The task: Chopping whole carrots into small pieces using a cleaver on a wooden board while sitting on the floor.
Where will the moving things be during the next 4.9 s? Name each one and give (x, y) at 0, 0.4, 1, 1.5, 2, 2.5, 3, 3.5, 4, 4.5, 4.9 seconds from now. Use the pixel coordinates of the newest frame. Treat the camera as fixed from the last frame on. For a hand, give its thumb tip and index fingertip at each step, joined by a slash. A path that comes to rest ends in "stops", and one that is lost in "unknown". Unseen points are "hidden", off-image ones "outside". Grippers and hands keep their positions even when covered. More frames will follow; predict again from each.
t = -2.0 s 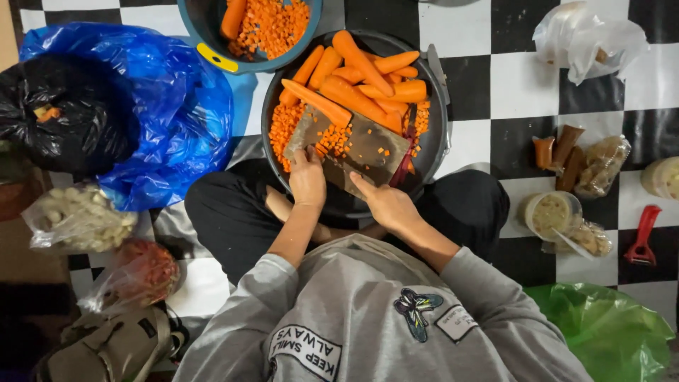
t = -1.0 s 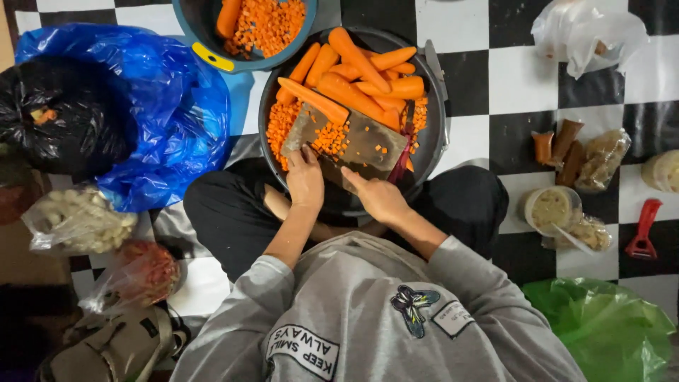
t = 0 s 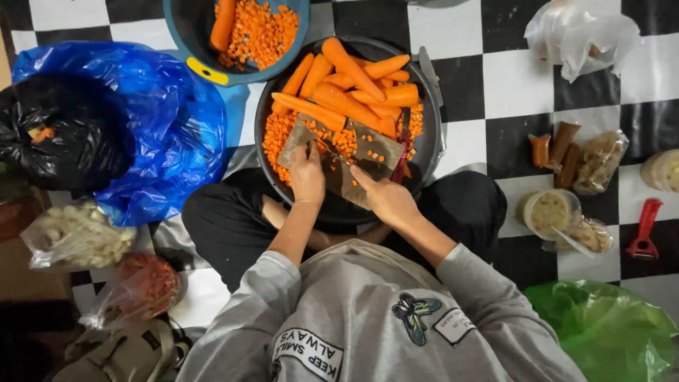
cleaver: (335, 157) (335, 156) (328, 158) (330, 167) (332, 172) (326, 162) (327, 169) (329, 170) (325, 170) (321, 168) (330, 166)
bunch of thin carrot sticks: (317, 147) (316, 146) (312, 146) (311, 151) (310, 154) (310, 148) (312, 154) (310, 154) (302, 156) (301, 154) hidden
left hand: (315, 152)/(314, 142) (318, 152)/(310, 139) (308, 152)/(306, 139) (308, 156)/(304, 144) (317, 158)/(304, 149) (309, 158)/(306, 147) (307, 160)/(303, 152) (309, 164)/(304, 155) (311, 163)/(302, 150) (302, 164)/(300, 149) (308, 156)/(308, 146)
right hand: (374, 194)/(357, 165) (372, 193)/(355, 165) (362, 189)/(343, 162) (365, 197)/(348, 171) (370, 202)/(354, 175) (359, 190)/(340, 163) (363, 197)/(344, 172) (366, 201)/(350, 177) (364, 202)/(346, 178) (354, 200)/(337, 173) (367, 197)/(350, 170)

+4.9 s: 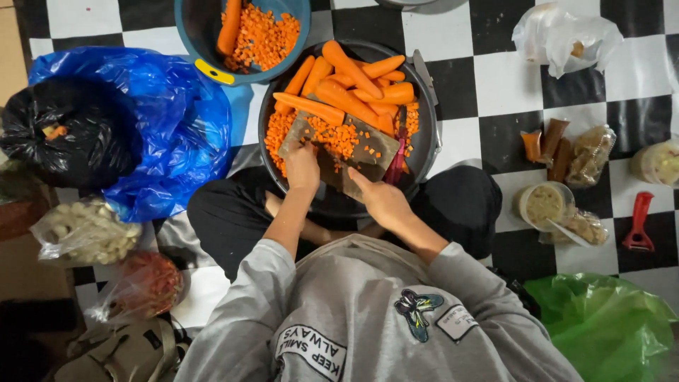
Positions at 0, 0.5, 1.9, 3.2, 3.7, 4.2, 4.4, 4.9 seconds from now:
cleaver: (331, 162) (324, 158) (323, 168) (326, 161) (317, 154) (323, 156) (338, 155) (331, 134)
long peeled carrot half: (310, 108) (310, 108) (310, 108) (326, 103) (314, 105) (293, 148) (310, 148) (328, 136)
left hand: (309, 153)/(309, 143) (305, 153)/(306, 145) (302, 159)/(306, 158) (319, 121)/(324, 94) (304, 120)/(301, 113) (291, 149)/(287, 148) (311, 150)/(306, 149) (332, 144)/(310, 117)
right hand: (368, 194)/(352, 167) (360, 188)/(341, 163) (358, 200)/(339, 174) (347, 192)/(339, 169) (337, 182)/(328, 163) (349, 193)/(342, 173) (370, 193)/(363, 170) (361, 176)/(347, 146)

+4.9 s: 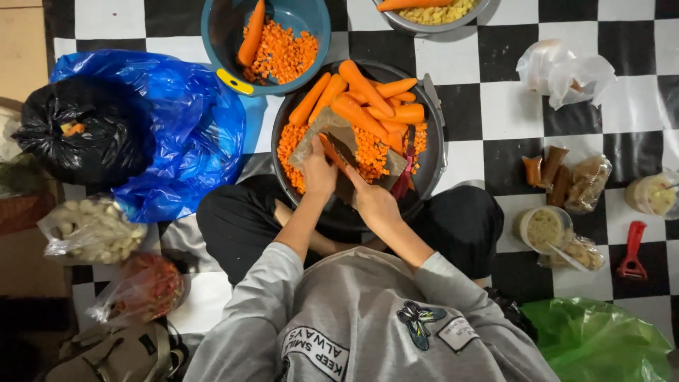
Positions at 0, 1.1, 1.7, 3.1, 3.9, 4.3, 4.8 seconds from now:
cleaver: (335, 153) (347, 161) (353, 166) (351, 175) (338, 160) (352, 184) (338, 164)
left hand: (335, 162)/(315, 136) (331, 159)/(318, 136) (325, 153)/(319, 138) (318, 144)/(322, 151) (320, 147)/(322, 148) (319, 148)/(320, 146) (317, 149)/(314, 143)
right hand: (362, 194)/(350, 165) (383, 217)/(366, 187) (376, 209)/(383, 195) (398, 245)/(385, 210) (369, 204)/(354, 175) (400, 251)/(387, 224) (364, 211)/(357, 186)

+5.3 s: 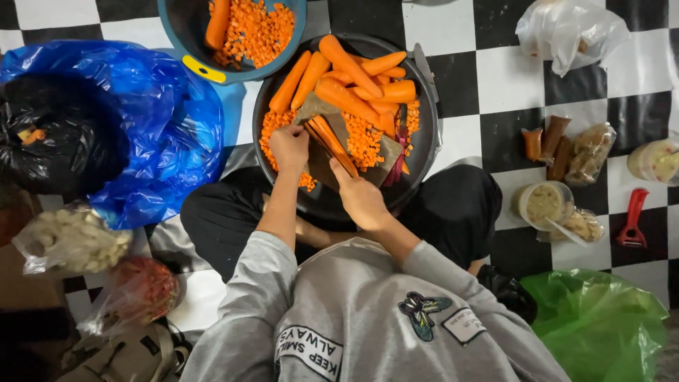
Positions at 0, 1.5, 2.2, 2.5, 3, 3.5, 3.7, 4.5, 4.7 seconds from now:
cleaver: (319, 145) (354, 188) (362, 182) (320, 166) (321, 158) (334, 169) (329, 168) (328, 162) (332, 172)
tapered peeled carrot slice: hidden hidden (392, 105) (285, 116) (299, 165) (287, 144) stops
left hand: (302, 132)/(300, 126) (329, 130)/(304, 119) (398, 114)/(389, 104) (267, 98)/(249, 88) (289, 139)/(279, 133) (313, 139)/(305, 141) (307, 135)/(306, 146) (300, 135)/(305, 148) (311, 134)/(306, 143)
right hand: (346, 188)/(335, 161) (391, 244)/(385, 218) (387, 235)/(374, 218) (338, 201)/(332, 178) (347, 194)/(340, 172) (349, 206)/(345, 184) (352, 205)/(346, 182) (354, 204)/(349, 183) (361, 215)/(356, 193)

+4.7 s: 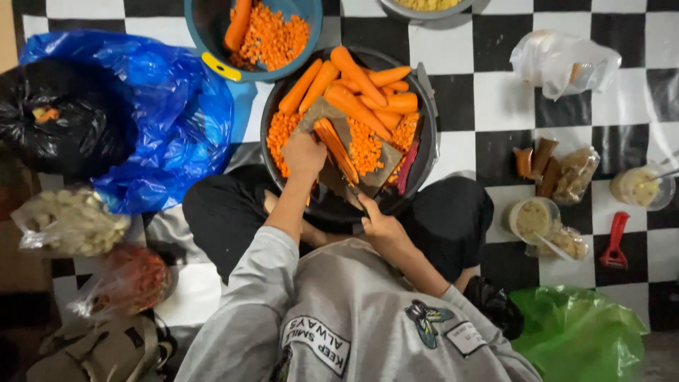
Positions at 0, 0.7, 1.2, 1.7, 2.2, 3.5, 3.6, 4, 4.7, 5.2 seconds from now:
cleaver: (337, 175) (356, 169) (345, 170) (337, 160) (336, 161) (326, 168) (328, 168) (341, 155) (329, 141) (329, 142)
tapered peeled carrot slice: (293, 145) (293, 145) (293, 145) (293, 145) (293, 145) (289, 159) (290, 156) (324, 148) stops
left hand: (318, 137)/(313, 145) (321, 150)/(316, 161) (316, 154)/(311, 149) (315, 152)/(318, 154) (310, 151)/(314, 156) (297, 165)/(288, 164) (295, 160)/(289, 161) (324, 150)/(326, 159) (311, 141)/(306, 127) (317, 142)/(309, 134)
right hand: (364, 220)/(359, 198) (370, 221)/(369, 196) (369, 217)/(366, 193) (362, 200)/(355, 178) (360, 200)/(352, 181) (360, 209)/(347, 184) (356, 211)/(349, 187) (361, 199)/(357, 173) (349, 183)/(345, 162) (345, 180)/(341, 158)

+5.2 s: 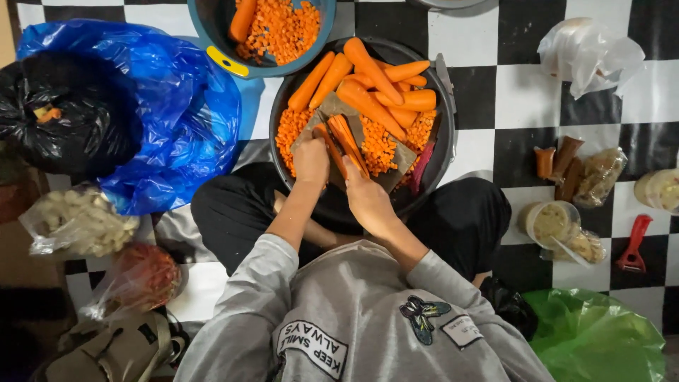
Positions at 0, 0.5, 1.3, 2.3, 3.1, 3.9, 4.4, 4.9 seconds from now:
cleaver: (335, 144) (340, 149) (344, 156) (343, 169) (357, 184) (361, 180) (362, 178) (365, 184)
left hand: (324, 143)/(316, 135) (326, 145)/(315, 128) (319, 140)/(317, 130) (329, 139)/(317, 134) (332, 133)/(312, 139) (318, 134)/(310, 138) (317, 135)/(314, 138) (344, 123)/(315, 132)
right hand: (351, 183)/(348, 160) (357, 196)/(354, 169) (362, 204)/(358, 176) (374, 215)/(356, 189) (393, 251)/(389, 223) (389, 246)/(386, 221) stops

